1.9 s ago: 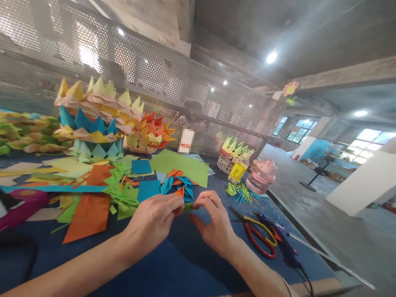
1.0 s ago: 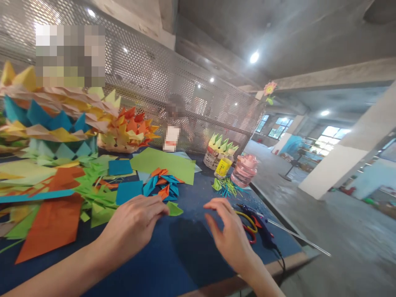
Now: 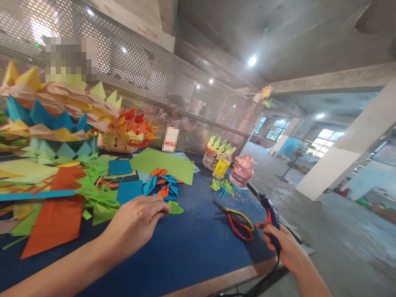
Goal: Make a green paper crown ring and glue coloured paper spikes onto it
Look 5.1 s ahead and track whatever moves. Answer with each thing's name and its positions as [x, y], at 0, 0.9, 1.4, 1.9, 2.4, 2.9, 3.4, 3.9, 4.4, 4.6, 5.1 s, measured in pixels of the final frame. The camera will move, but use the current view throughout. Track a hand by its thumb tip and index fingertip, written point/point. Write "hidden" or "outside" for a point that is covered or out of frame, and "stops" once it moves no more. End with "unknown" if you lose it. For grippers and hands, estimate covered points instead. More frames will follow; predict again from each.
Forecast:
dark blue hot glue gun: [271, 214] [222, 209] [207, 215] [205, 215] [206, 215] [208, 216] [220, 215] [248, 204] [245, 215] [240, 215] [238, 217]
right hand: [264, 224]/[262, 226] [216, 216]/[214, 224] [206, 222]/[208, 223] [205, 224]/[209, 222] [206, 225]/[210, 220] [210, 225]/[214, 230] [216, 224]/[219, 232] [244, 205]/[251, 222] [245, 222]/[253, 233] [244, 224]/[253, 232] [218, 187]/[220, 184]

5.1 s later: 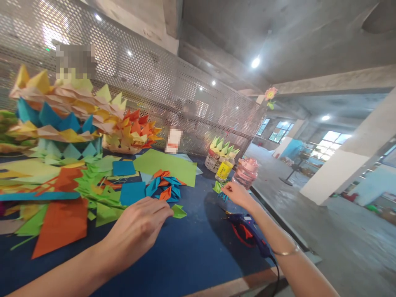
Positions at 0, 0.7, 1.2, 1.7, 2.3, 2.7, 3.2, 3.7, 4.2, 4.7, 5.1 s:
green paper crown chain: [177, 212] [172, 209] [167, 208] [170, 208] [169, 205] [174, 206] [173, 204] [171, 203] stops
folded green paper spike: [218, 188] [185, 191] [172, 202] [175, 196] [172, 198] [188, 193] [185, 192] [181, 198] [178, 201] stops
left hand: [168, 213]/[174, 216] [163, 207]/[167, 215] [161, 207]/[162, 215] [168, 207]/[161, 216] [171, 204]/[161, 216] [168, 212]/[165, 214] [165, 204]/[163, 211] stops
right hand: [221, 190]/[223, 187] [193, 192]/[193, 200] [176, 207]/[174, 208] [186, 200]/[178, 194] [181, 205]/[175, 194] [189, 195]/[191, 197] [188, 195]/[194, 194] [187, 199]/[187, 195] [182, 202]/[184, 202] [190, 210]/[176, 195] [182, 204]/[181, 199]

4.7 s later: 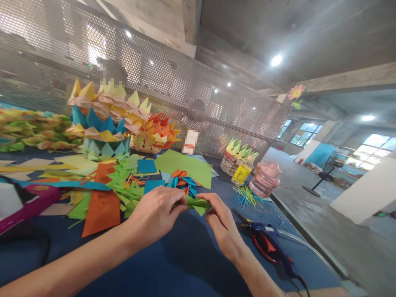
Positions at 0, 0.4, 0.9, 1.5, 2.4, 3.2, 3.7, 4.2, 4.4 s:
green paper crown chain: [189, 203] [189, 203] [189, 206] [188, 206] [187, 212] [136, 198] [131, 188] stops
folded green paper spike: [200, 205] [199, 203] [195, 208] [194, 207] [199, 214] hidden hidden hidden hidden
left hand: [184, 203]/[183, 209] [184, 204]/[182, 210] [183, 206]/[182, 212] [185, 204]/[183, 212] [183, 209]/[186, 215] [182, 221]/[183, 229] [185, 218]/[182, 223] stops
right hand: [209, 214]/[196, 197] [202, 207]/[200, 202] [199, 206]/[200, 212] [196, 210]/[200, 214] [193, 216]/[190, 209] [201, 227]/[193, 235] [193, 222]/[190, 228] [194, 230]/[191, 232] [190, 234]/[189, 229]

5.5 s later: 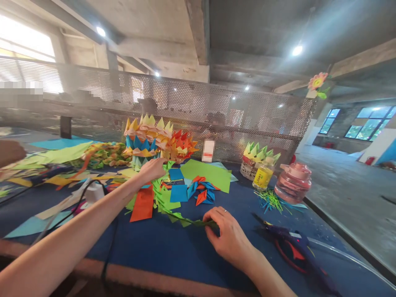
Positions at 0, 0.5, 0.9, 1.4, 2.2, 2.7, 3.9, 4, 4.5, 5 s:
green paper crown chain: [172, 215] [162, 227] [173, 233] [180, 232] [186, 228] [188, 199] [188, 196] [189, 196] [196, 201] [198, 201]
left hand: [168, 170]/[167, 164] [183, 187]/[198, 185] [197, 201]/[208, 208] [200, 207]/[206, 216] [203, 214]/[206, 222] [203, 240]/[199, 223] [194, 236]/[196, 238] [193, 236]/[195, 240] [192, 243]/[197, 245] [195, 242]/[198, 245]
right hand: [210, 226]/[205, 226] [207, 235]/[200, 236] [209, 243]/[201, 244] [212, 239]/[200, 238] [210, 237]/[202, 237] [210, 237]/[199, 233] [215, 219]/[208, 226] [214, 220]/[208, 227] [218, 238]/[216, 245] [221, 241]/[219, 247]

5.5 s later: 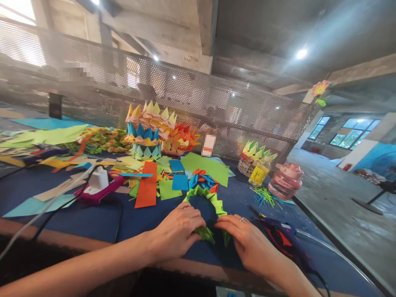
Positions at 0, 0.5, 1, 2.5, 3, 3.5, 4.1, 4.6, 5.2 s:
green paper crown chain: [202, 192] [206, 195] [207, 195] [220, 163] [219, 169] [218, 166] [226, 168] stops
green paper square: [170, 190] [170, 190] [170, 190] hidden [177, 166] [179, 162] [182, 163] [181, 155] [194, 177]
blue paper square: [180, 182] [180, 182] [180, 182] [180, 182] [180, 182] [180, 182] [183, 179] [172, 180] hidden
left hand: [199, 234]/[204, 232] [199, 231]/[198, 234] [197, 231]/[196, 233] unknown
right hand: [239, 239]/[215, 228] [222, 240]/[217, 232] [214, 237]/[217, 233] [217, 179]/[217, 178] [215, 184]/[217, 180] [215, 182]/[213, 177] [188, 193]/[181, 185] [186, 202]/[174, 196] [203, 188]/[198, 176]

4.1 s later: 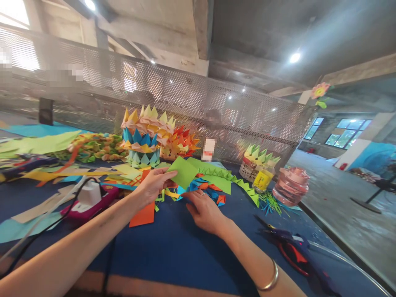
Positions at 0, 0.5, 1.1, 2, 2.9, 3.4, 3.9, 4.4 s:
green paper square: [183, 172] [182, 164] [196, 187] [199, 191] [197, 193] stops
blue paper square: [185, 190] [173, 191] hidden hidden hidden [184, 204] stops
left hand: [181, 172]/[179, 173] [177, 165]/[178, 165] [189, 187]/[193, 186] [197, 186]/[199, 191] [199, 192]/[195, 193] [200, 200]/[197, 195] [198, 198]/[192, 191] [198, 199]/[192, 192]
right hand: [190, 204]/[183, 196] [188, 216]/[175, 208] [207, 199]/[201, 186] [205, 191]/[208, 198] [201, 194]/[209, 187] [200, 196]/[207, 188] [199, 195]/[206, 186] [202, 197]/[205, 188]

